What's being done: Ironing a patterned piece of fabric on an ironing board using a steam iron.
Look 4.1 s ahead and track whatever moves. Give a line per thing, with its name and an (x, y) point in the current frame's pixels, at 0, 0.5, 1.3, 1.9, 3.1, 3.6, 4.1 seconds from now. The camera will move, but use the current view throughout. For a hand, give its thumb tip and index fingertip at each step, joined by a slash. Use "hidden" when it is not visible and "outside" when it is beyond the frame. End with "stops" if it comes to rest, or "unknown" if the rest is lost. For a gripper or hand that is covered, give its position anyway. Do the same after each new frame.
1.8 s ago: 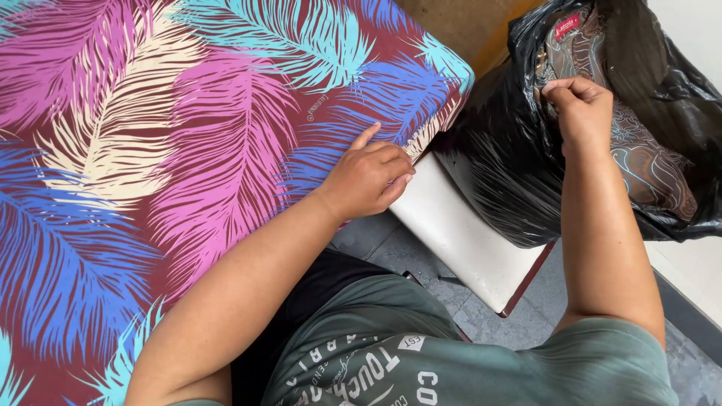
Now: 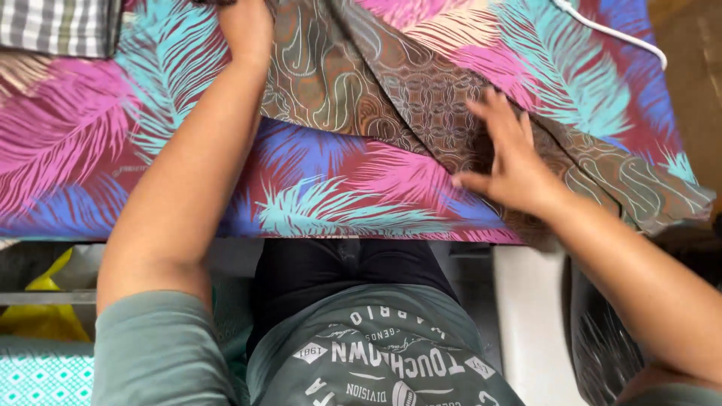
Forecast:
brown batik patterned shirt: (417, 107) (424, 109) (317, 45) (326, 55) stops
left hand: outside (250, 13)/(252, 24) outside/(169, 13) outside/(145, 1) outside outside outside/(149, 5)
right hand: (457, 182)/(474, 99) (488, 208)/(488, 187) outside outside outside outside outside

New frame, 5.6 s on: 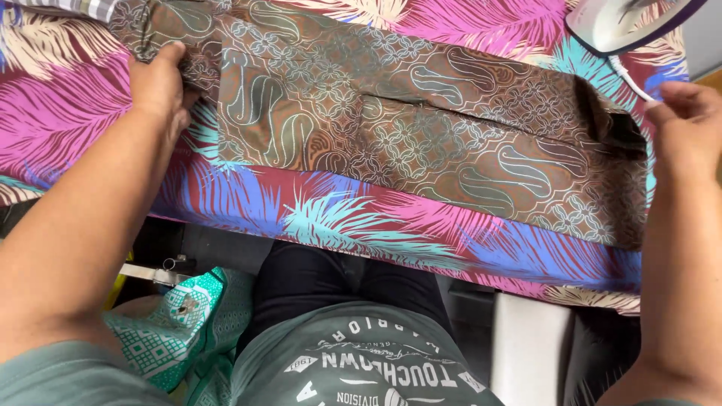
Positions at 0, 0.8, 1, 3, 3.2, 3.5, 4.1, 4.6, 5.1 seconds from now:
brown batik patterned shirt: (389, 113) (387, 109) (392, 109) (407, 97) (403, 94) (403, 94) (402, 91) (401, 101) (394, 96)
left hand: (178, 44)/(149, 57) (252, 82)/(209, 89) (257, 102)/(215, 90) unknown
right hand: (644, 104)/(661, 88) (548, 143)/(551, 127) (577, 140)/(591, 115) (524, 86)/(532, 66) (523, 85)/(531, 66) (523, 84)/(531, 64) (526, 84)/(533, 66) (561, 135)/(566, 121) (577, 169)/(595, 155)

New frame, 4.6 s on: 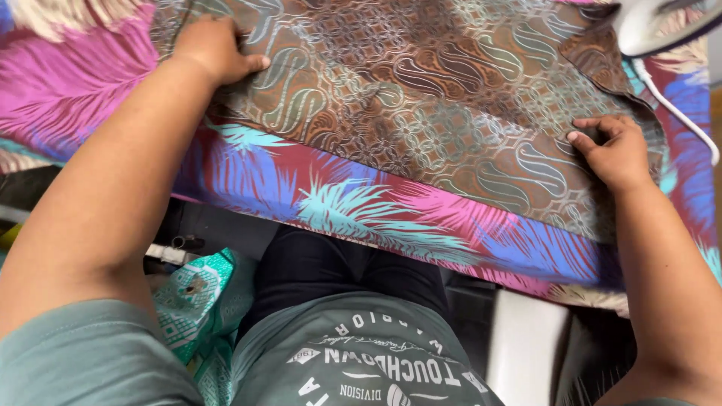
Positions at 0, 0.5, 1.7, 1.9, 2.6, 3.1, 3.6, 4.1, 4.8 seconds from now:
brown batik patterned shirt: (412, 90) (405, 85) (406, 111) (410, 120) (417, 108) (421, 97) (415, 93) (410, 114) (417, 91)
left hand: (267, 63)/(235, 34) (266, 62)/(250, 41) (182, 157)/(180, 152) (173, 78)/(148, 77) outside outside outside outside outside
right hand: (570, 135)/(576, 121) (584, 170)/(603, 157) (632, 224)/(620, 202) (645, 173)/(657, 159) (621, 140)/(643, 134) (618, 136)/(642, 133) (623, 135)/(645, 131) (664, 114)/(668, 123) (645, 88)/(678, 78)

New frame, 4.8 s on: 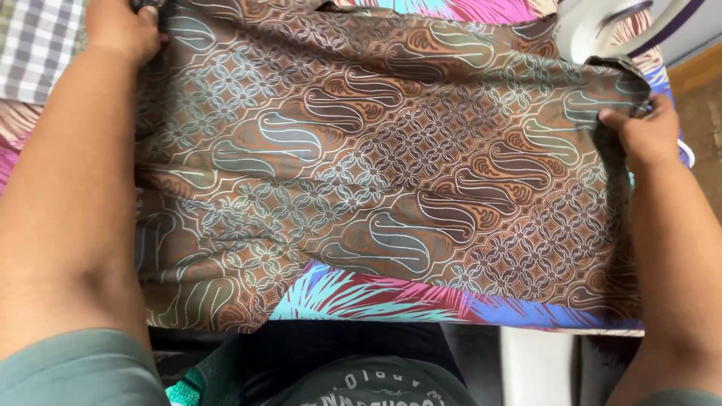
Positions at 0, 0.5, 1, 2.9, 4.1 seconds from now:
brown batik patterned shirt: (372, 147) (389, 143) (372, 157) (357, 160) (374, 174)
right hand: (599, 111)/(629, 97) (624, 89)/(647, 82) (568, 156)/(577, 147) (564, 154)/(572, 147) (598, 174)/(624, 178)

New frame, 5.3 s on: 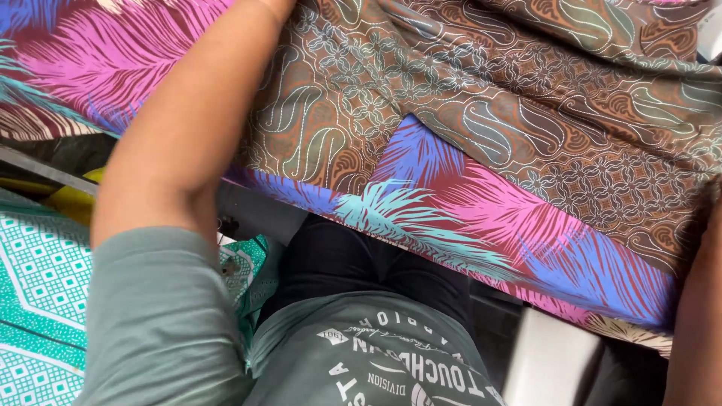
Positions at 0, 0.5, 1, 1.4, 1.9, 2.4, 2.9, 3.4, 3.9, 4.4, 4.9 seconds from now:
brown batik patterned shirt: hidden (479, 97) (473, 96) (468, 91) (465, 89) (468, 90) (468, 89) (472, 90) (461, 67) stops
white and purple steam iron: (711, 34) (711, 34) (711, 34) (711, 34) (711, 34) (711, 34) (711, 34) (711, 34) (711, 34) outside (704, 50)

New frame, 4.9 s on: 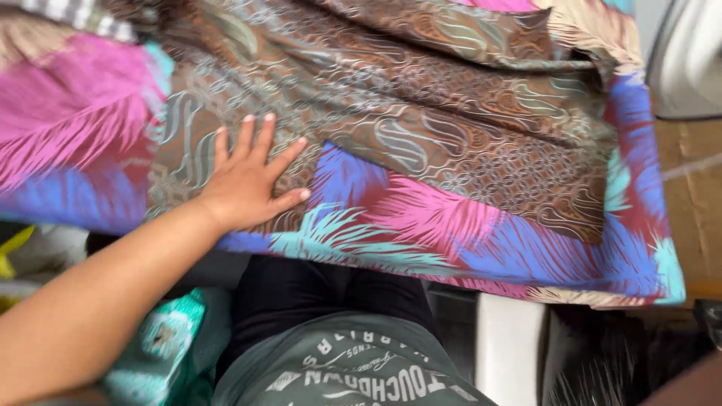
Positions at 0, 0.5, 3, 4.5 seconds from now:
brown batik patterned shirt: (372, 90) (335, 93) (315, 120) (332, 122)
white and purple steam iron: (556, 54) (404, 162) (223, 214) (527, 174)
left hand: (309, 193)/(303, 141) (204, 146)/(148, 126) unknown

